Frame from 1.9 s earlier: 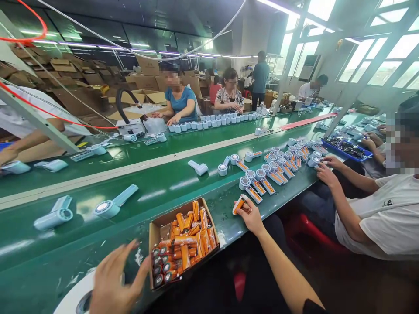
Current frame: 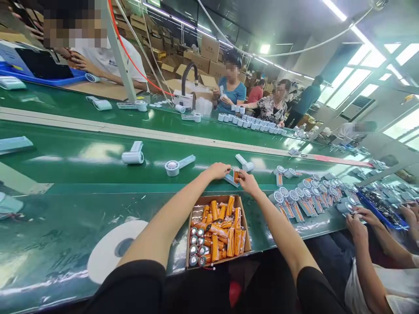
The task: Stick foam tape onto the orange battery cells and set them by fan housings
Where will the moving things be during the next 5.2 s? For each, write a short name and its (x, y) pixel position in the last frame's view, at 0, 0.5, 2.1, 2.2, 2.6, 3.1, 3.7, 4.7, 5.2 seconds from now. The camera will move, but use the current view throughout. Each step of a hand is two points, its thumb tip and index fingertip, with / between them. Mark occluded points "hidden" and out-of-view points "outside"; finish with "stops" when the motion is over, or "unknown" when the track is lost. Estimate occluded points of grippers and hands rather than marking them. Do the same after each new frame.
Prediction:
white foam tape roll: (119, 249) (119, 249) hidden outside (154, 267) (176, 247) (192, 245) hidden hidden
orange battery cell: (236, 176) hidden (246, 166) stops
light blue fan housing: (230, 178) (231, 174) (238, 167) stops
orange battery cell: hidden hidden hidden hidden (234, 227) (248, 209) (232, 234) (273, 214) (265, 220)
right hand: (236, 180)/(232, 172) (233, 180)/(231, 176) (213, 249)/(215, 241) (211, 230)/(216, 225) (240, 229)/(243, 212) (253, 205)/(242, 194) (227, 246)/(225, 233) (272, 215)/(274, 204) (263, 224)/(267, 220)

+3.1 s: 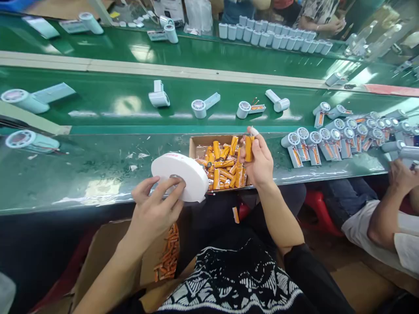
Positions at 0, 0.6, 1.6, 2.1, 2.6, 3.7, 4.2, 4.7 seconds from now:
white foam tape roll: (179, 177) (192, 177) hidden hidden hidden hidden (144, 168) (144, 168)
orange battery cell: (248, 147) (231, 169) (293, 156) (288, 160) (283, 161) (291, 158) (283, 129) hidden
light blue fan housing: (278, 101) (278, 101) (278, 101) (278, 101) hidden (265, 135) (266, 135) (258, 129)
left hand: (177, 195)/(187, 184) (182, 192)/(202, 182) unknown
right hand: (253, 141)/(243, 131) (220, 179)/(221, 168) (282, 158)/(288, 147) (271, 166)/(277, 164) (267, 165)/(271, 165) (281, 156)/(287, 148) (276, 133)/(276, 126) (263, 137)/(263, 135)

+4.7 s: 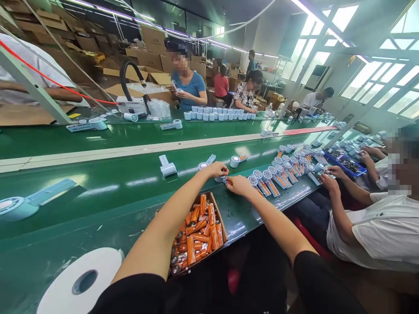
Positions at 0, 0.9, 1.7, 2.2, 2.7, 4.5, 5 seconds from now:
white foam tape roll: (82, 282) (82, 282) (82, 282) (82, 282) (82, 282) hidden outside
light blue fan housing: (221, 179) (221, 179) (219, 175) (219, 155) (227, 164) stops
light blue fan housing: (207, 163) (207, 163) (213, 160) (193, 157) (231, 181) (236, 198) (236, 198)
light blue fan housing: (168, 167) (168, 167) (168, 167) (168, 167) (219, 173) (225, 196) (225, 196)
left hand: (229, 176)/(226, 175) (229, 177)/(226, 175) (218, 168)/(216, 161) (201, 169)/(196, 160) (225, 197)/(224, 177) unknown
right hand: (227, 185)/(226, 183) (224, 184)/(227, 184) (226, 183)/(228, 184) (224, 162)/(224, 161) (231, 194)/(228, 182) outside outside

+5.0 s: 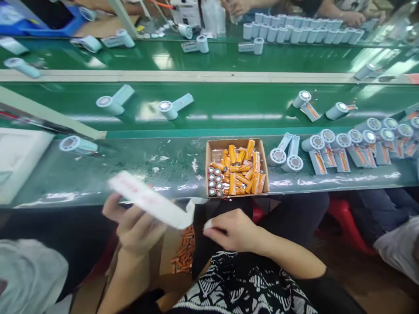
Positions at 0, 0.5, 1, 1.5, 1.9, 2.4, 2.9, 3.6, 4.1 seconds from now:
white foam tape roll: (149, 200) (160, 190) (170, 180) (189, 186) (198, 191) (200, 194) (202, 193) stops
right hand: (202, 234)/(208, 231) (218, 231)/(222, 224) (222, 187)/(227, 193) (215, 191)/(212, 189) (217, 192)/(214, 194) (220, 192)/(218, 193) (225, 189)/(227, 193) stops

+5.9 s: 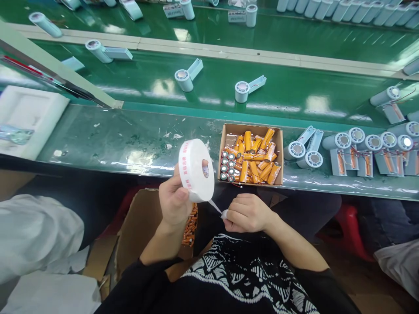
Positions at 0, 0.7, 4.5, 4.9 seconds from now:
left hand: (179, 187)/(200, 178) (174, 190)/(197, 160) unknown
right hand: (223, 215)/(232, 222) (203, 213)/(212, 204) (306, 233)/(301, 228) (322, 233)/(310, 232)

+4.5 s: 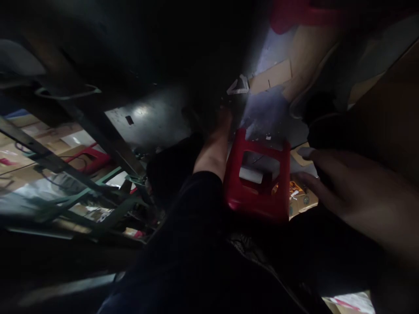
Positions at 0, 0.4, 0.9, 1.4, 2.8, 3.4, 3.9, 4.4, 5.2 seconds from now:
white foam tape roll: hidden hidden outside (125, 292) outside outside outside (131, 294) hidden
orange battery cell: hidden (275, 181) outside outside outside outside outside hidden hidden
right hand: (301, 178)/(295, 159) (317, 186)/(302, 179) outside outside outside outside outside unknown

